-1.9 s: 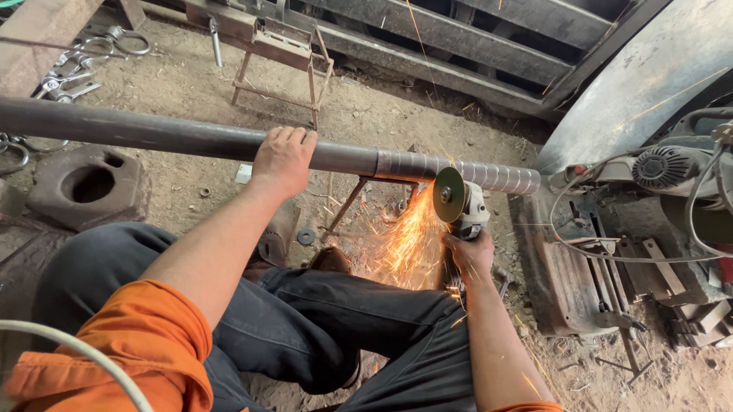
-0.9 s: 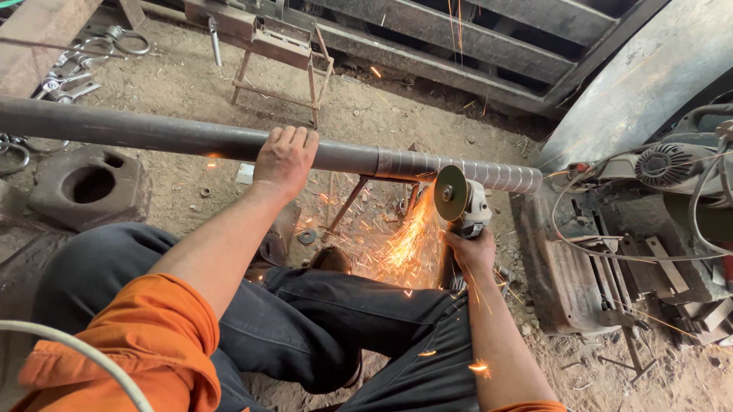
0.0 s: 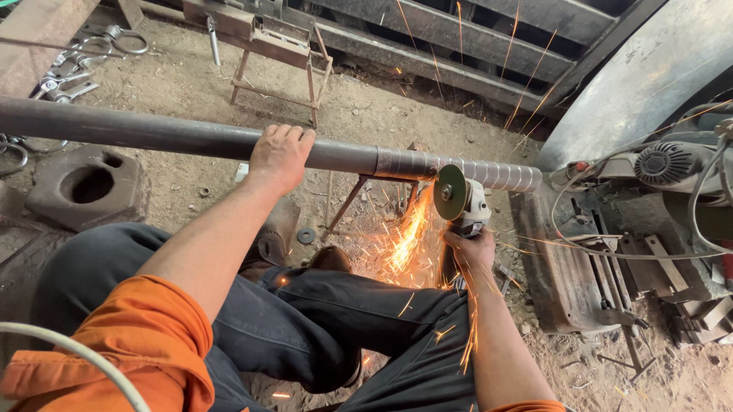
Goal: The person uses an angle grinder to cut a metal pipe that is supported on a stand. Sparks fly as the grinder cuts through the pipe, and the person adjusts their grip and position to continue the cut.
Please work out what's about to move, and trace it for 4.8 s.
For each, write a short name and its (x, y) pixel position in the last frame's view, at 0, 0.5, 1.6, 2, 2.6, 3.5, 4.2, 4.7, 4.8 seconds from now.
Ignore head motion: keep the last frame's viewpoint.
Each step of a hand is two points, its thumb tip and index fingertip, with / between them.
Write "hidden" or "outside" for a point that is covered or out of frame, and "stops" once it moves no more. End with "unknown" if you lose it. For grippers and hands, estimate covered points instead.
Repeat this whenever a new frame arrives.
left hand: (293, 150)/(308, 130) (300, 150)/(308, 132) (299, 164)/(306, 134) (293, 149)/(308, 129) (298, 150)/(309, 130) (297, 160)/(308, 135) (289, 151)/(301, 133) stops

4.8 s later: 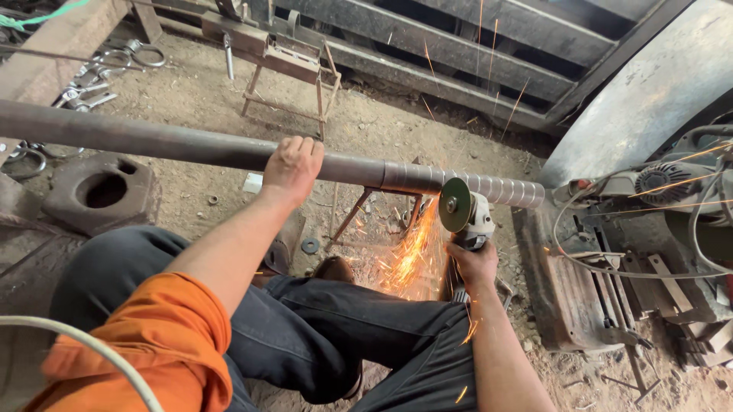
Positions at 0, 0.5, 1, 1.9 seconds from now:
angle grinder with green disc: (470, 232) (489, 235) (500, 241) (528, 256)
left hand: (302, 163)/(311, 148) (309, 180)/(316, 138) stops
right hand: (447, 246)/(463, 239) (464, 240)/(479, 234) (478, 240)/(494, 239) (504, 248)/(520, 254)

